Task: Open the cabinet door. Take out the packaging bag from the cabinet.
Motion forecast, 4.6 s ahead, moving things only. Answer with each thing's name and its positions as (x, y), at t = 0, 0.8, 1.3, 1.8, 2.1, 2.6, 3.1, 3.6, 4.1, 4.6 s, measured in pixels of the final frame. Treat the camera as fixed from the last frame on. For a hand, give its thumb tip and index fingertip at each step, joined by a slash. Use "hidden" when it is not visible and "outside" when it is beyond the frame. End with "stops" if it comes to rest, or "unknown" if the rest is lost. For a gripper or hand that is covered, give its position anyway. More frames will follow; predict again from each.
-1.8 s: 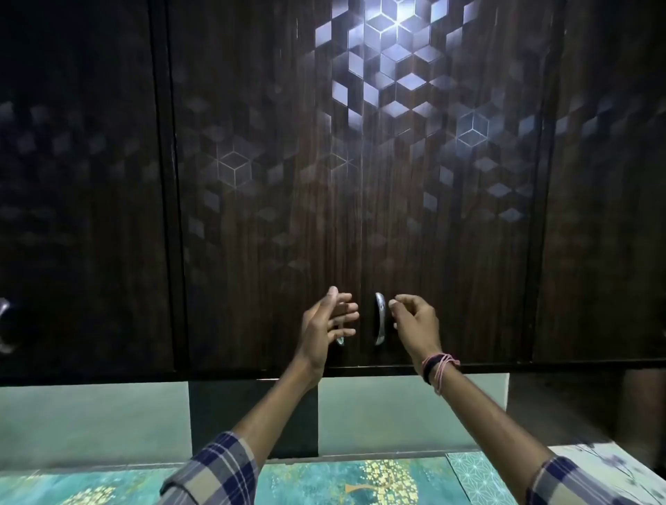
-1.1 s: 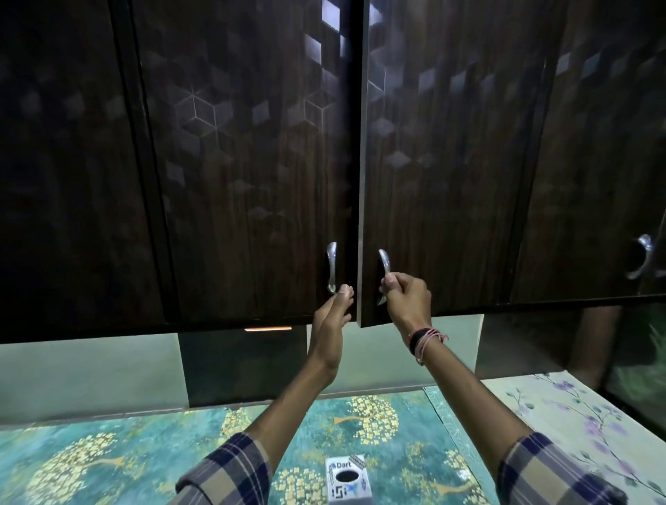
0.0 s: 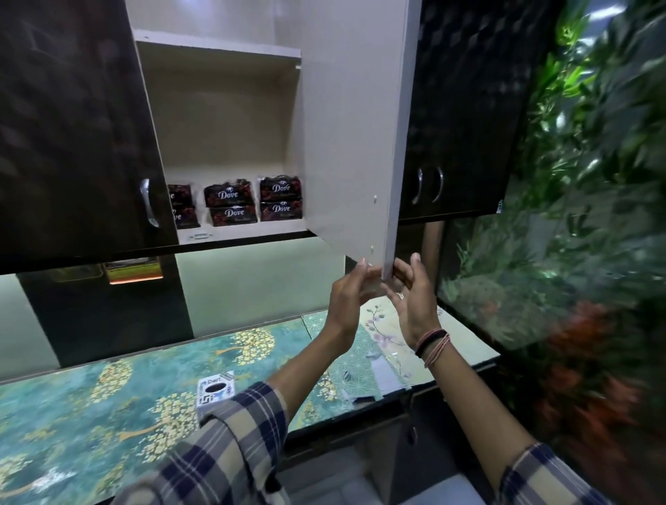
dark wooden cabinet door: (354, 130) (367, 144) stops
dark wooden cabinet door: (73, 130) (73, 130) (73, 130) (31, 109) (23, 113) outside outside outside outside outside
left hand: (363, 262)/(385, 270) (272, 262)/(295, 270) (122, 215)/(136, 212) (123, 204)/(139, 205) (89, 223)/(120, 219) outside outside outside (8, 300)/(63, 290) (88, 174)/(124, 178)
right hand: (412, 257)/(389, 261) (321, 300)/(304, 311) (184, 234)/(181, 229) (170, 230)/(166, 218) (157, 243)/(153, 232) (23, 275)/(14, 294) outside outside (103, 247)/(82, 270) (193, 161)/(189, 178)

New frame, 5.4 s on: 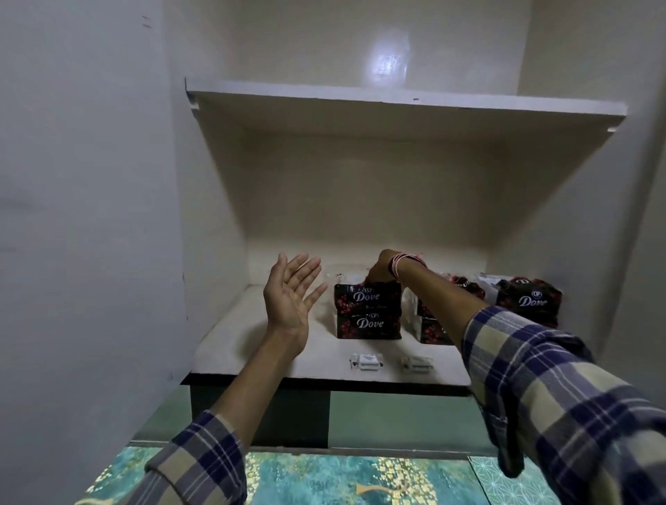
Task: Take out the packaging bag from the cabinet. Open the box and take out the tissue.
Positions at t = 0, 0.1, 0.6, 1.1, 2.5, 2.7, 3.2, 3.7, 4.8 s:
Dove plastic packaging bag: (366, 295) (364, 293) (359, 269) (397, 412) outside outside outside outside outside
stack of white tissues: hidden hidden (354, 254) (403, 412) outside outside outside outside outside
left hand: (285, 257)/(306, 259) (282, 258)/(304, 259) (271, 278)/(292, 277) (266, 421)/(291, 408) outside outside outside outside outside
right hand: (365, 284)/(383, 284) (358, 284)/(376, 280) (349, 268)/(372, 259) (399, 433)/(405, 405) outside outside outside outside outside

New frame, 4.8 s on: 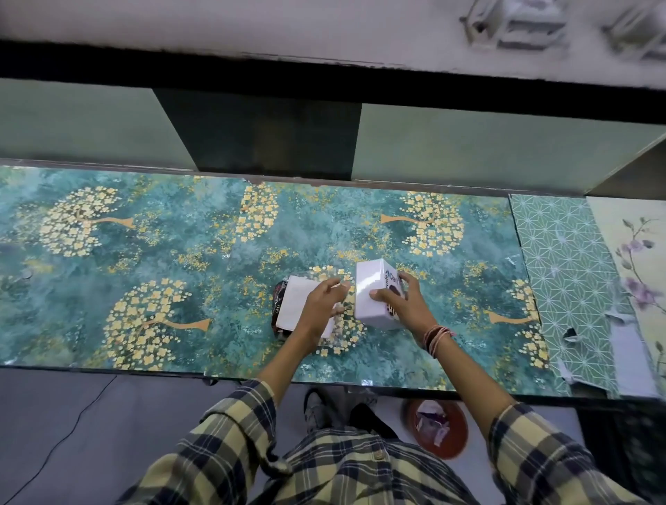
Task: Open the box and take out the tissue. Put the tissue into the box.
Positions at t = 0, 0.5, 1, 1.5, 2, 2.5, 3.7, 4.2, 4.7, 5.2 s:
stack of white tissues: (302, 305) (302, 305) (302, 305) (302, 305) (302, 305) (320, 304) (312, 304) (314, 305) (311, 290) (348, 299)
white Dart tissue box with oval hole: (378, 293) (389, 303) (387, 310) (383, 320) stops
square grey box lid: hidden (367, 301) (344, 298) (344, 306) (366, 275) (376, 265) stops
left hand: (348, 284)/(344, 281) (372, 296)/(379, 289) (343, 283)/(350, 289) (343, 292)/(357, 305) (339, 269)/(362, 274) (305, 289)/(314, 294) (314, 298)/(300, 295) (320, 295)/(300, 293) (311, 285)/(305, 292) (344, 281)/(344, 284)
right hand: (374, 292)/(396, 274) (392, 305)/(392, 287) (413, 314)/(400, 319) (405, 329)/(397, 330) (382, 287)/(386, 300) (392, 274)/(404, 279) (341, 320)/(336, 316) (340, 325)/(333, 316) (356, 273)/(353, 282) (380, 263)/(348, 278)

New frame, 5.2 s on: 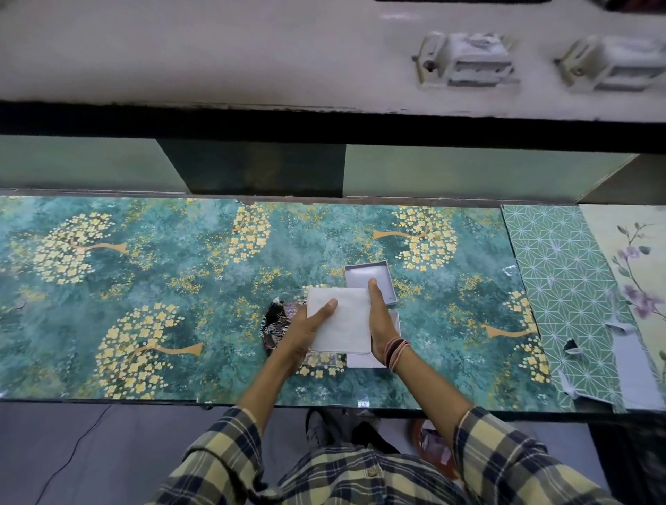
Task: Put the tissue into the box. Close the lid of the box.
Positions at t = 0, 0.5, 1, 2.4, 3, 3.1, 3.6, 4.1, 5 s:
stack of white tissues: (339, 320) (372, 335) (375, 339) (374, 340) (375, 343) (376, 340) (376, 340) (376, 340) hidden
square grey box lid: (369, 280) (369, 280) (369, 280) (369, 280) (369, 280) (369, 280) (369, 285) (375, 277) (372, 335)
left hand: (335, 301)/(336, 303) (358, 323)/(345, 320) (361, 330)/(345, 328) (359, 355)/(360, 328) (356, 352)/(358, 330) (353, 354)/(354, 334) (350, 335)/(345, 318) (356, 295)/(357, 305) (350, 328)/(354, 335)
right hand: (371, 282)/(340, 297) (379, 320)/(382, 327) (384, 324)/(393, 329) (394, 352)/(386, 318) (392, 313)/(390, 309) (396, 301)/(404, 300) (392, 298)/(400, 305) (385, 285)/(392, 289) (394, 343)/(396, 344)

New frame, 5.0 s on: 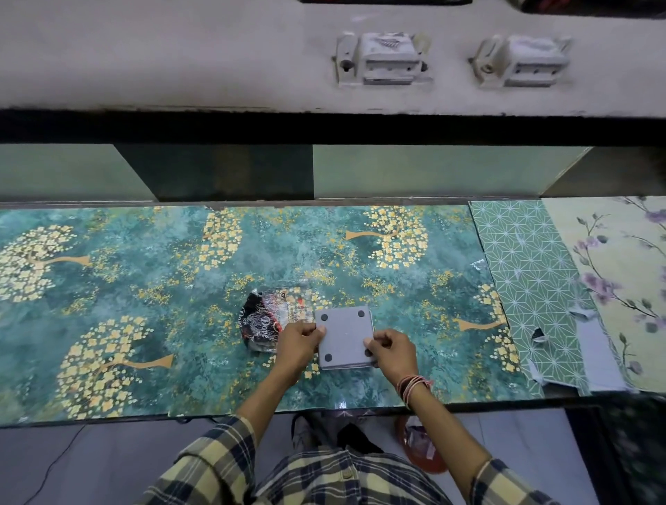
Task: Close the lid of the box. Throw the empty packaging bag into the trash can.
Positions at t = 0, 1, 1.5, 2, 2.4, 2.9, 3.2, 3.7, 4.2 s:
Dove plastic packaging bag: (274, 318) (274, 318) (274, 318) (274, 318) (274, 318) (274, 318) (274, 318) (274, 318) (320, 212)
white Dart tissue box with oval hole: (347, 365) (348, 364) (351, 304) (372, 328) (362, 334) (352, 326) (347, 324) (347, 324) (348, 332)
left hand: (323, 330)/(327, 336) (325, 337)/(319, 351) (315, 341)/(326, 317) (331, 315)/(330, 300) (341, 314)/(345, 325) (330, 330)/(340, 338) (326, 330)/(336, 342) (305, 301)/(299, 309) (315, 266)/(310, 255)
right hand: (367, 343)/(369, 343) (369, 342)/(376, 335) (373, 311)/(371, 319) (398, 307)/(401, 310) (389, 290)/(377, 300) (368, 320)/(364, 316) (364, 315)/(357, 314) (370, 309)/(370, 310) (380, 317)/(384, 318)

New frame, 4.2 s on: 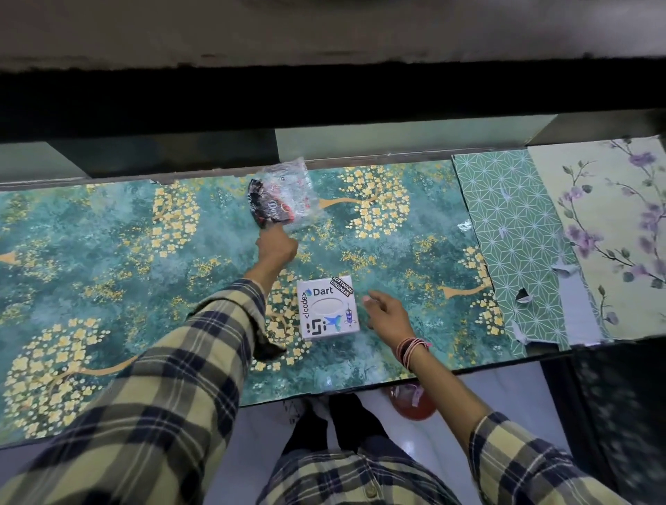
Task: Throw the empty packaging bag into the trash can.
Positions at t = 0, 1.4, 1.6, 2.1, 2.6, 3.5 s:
Dove plastic packaging bag: (281, 195) (343, 316) (352, 356) (423, 441) (483, 481) (416, 398)
left hand: (288, 244)/(280, 230) (337, 290)/(326, 283) (345, 309)/(344, 296) (386, 358)/(389, 355) (422, 441)/(428, 441) (401, 382)/(405, 382)
right hand: (363, 296)/(367, 295) (364, 287)/(347, 268) (362, 307)/(347, 301) (396, 378)/(391, 375) (460, 457)/(461, 455) (401, 396)/(404, 387)

